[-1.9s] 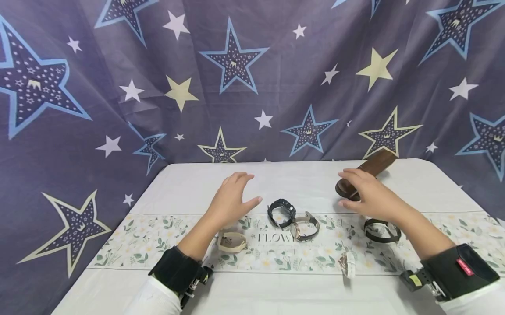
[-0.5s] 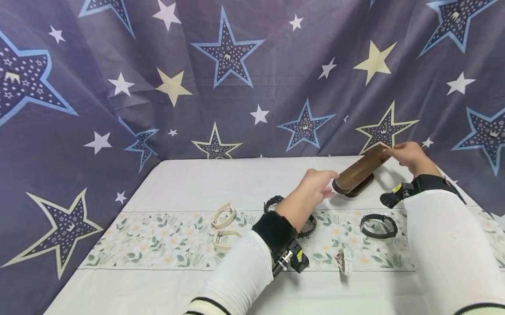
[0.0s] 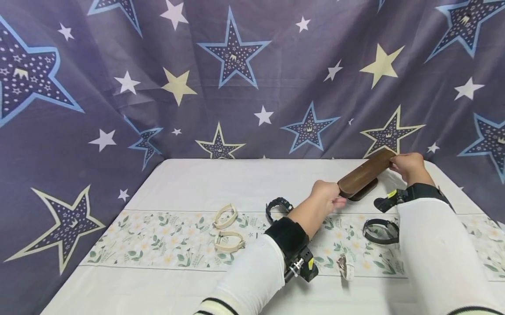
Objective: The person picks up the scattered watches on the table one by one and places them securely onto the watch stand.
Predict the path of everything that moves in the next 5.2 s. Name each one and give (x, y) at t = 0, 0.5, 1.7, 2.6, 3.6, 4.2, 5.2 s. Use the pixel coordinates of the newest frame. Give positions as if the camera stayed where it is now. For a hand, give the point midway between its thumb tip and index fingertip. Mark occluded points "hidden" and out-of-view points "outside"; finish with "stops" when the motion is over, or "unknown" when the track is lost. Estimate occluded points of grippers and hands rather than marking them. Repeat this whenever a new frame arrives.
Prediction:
wooden watch stand: (366, 175) (366, 174) (307, 152) (293, 163) stops
left hand: (327, 189) (327, 185) (257, 148) (244, 158) (244, 161) (227, 154) (227, 204)
right hand: (381, 159) (395, 159) (344, 145) (324, 160) (324, 163) (332, 165) (321, 208)

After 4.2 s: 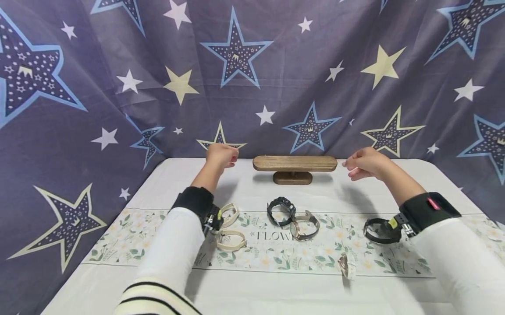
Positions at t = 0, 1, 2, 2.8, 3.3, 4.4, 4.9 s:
cream strap watch: (229, 215) (229, 215) (232, 212) (292, 188) (300, 191) (295, 188) (274, 178)
left hand: (229, 154) (229, 204) (231, 202) (281, 188) (289, 190) (288, 186) (266, 178)
right hand: (334, 165) (323, 208) (309, 215) (296, 186) (297, 192) (288, 187) (303, 169)

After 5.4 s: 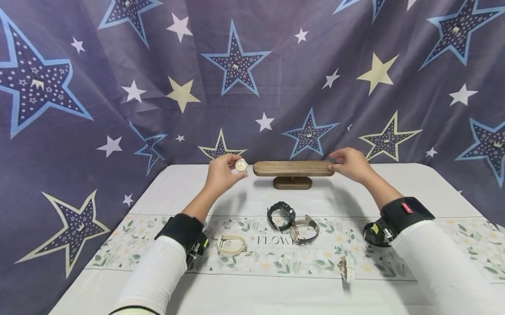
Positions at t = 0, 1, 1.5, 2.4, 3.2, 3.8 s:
cream strap watch: (241, 165) (250, 163) (256, 166) (261, 167) stops
left hand: (235, 166) (243, 164) (249, 168) stops

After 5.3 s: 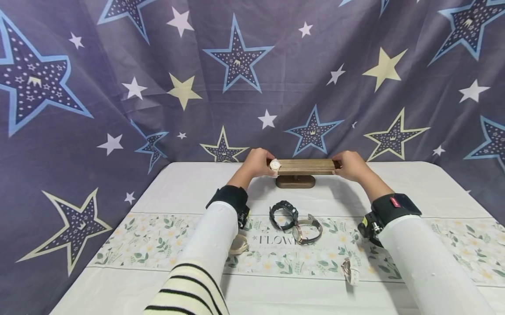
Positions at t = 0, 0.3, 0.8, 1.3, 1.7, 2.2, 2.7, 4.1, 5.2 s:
cream strap watch: (275, 165) (277, 166) (286, 165) (294, 165) stops
white-faced watch with dark strap: (308, 230) (308, 230) (308, 230) (308, 230) (308, 230) (308, 230) (308, 230) (306, 230) (301, 198)
left hand: (266, 167) (268, 167) (277, 166) (284, 167) (284, 167) (282, 167) (262, 166) (262, 218) (274, 196)
right hand: (323, 165) (322, 166) (322, 166) (322, 166) (323, 165) (323, 166) (322, 168) (309, 234) (305, 205)

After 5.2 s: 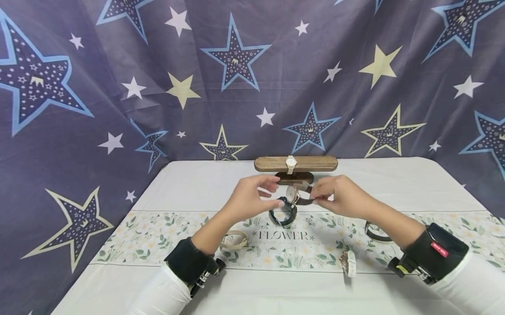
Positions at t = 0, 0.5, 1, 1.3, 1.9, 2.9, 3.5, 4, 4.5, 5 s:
white-faced watch with dark strap: (299, 194) (299, 179) (297, 179) (298, 180) (304, 181) (345, 152) (335, 161) (332, 161) (326, 161) (327, 162)
left hand: (272, 192) (288, 182) (286, 180) (288, 180) (293, 183) (248, 149) (250, 160) stops
right hand: (303, 201) (302, 191) (301, 185) (297, 178) (297, 181) (335, 152) (326, 160) (323, 160) stops

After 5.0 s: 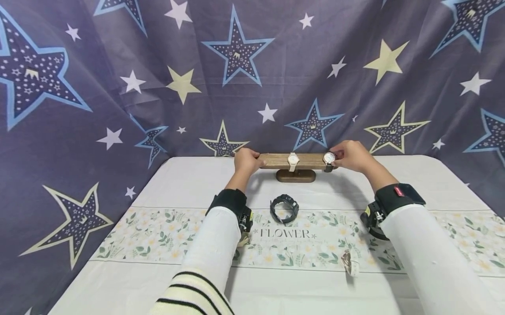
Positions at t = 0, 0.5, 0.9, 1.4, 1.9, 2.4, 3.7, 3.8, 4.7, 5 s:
white-faced watch with dark strap: (329, 159) (321, 159) (312, 160) (306, 160) stops
left hand: (253, 158) (253, 158) (254, 158) (253, 158) (254, 157) (253, 158) (259, 182) (262, 187) (281, 211) (280, 210)
right hand: (322, 157) (314, 158) (305, 158) (299, 158) (298, 158) (298, 159) (309, 190) (309, 194) stops

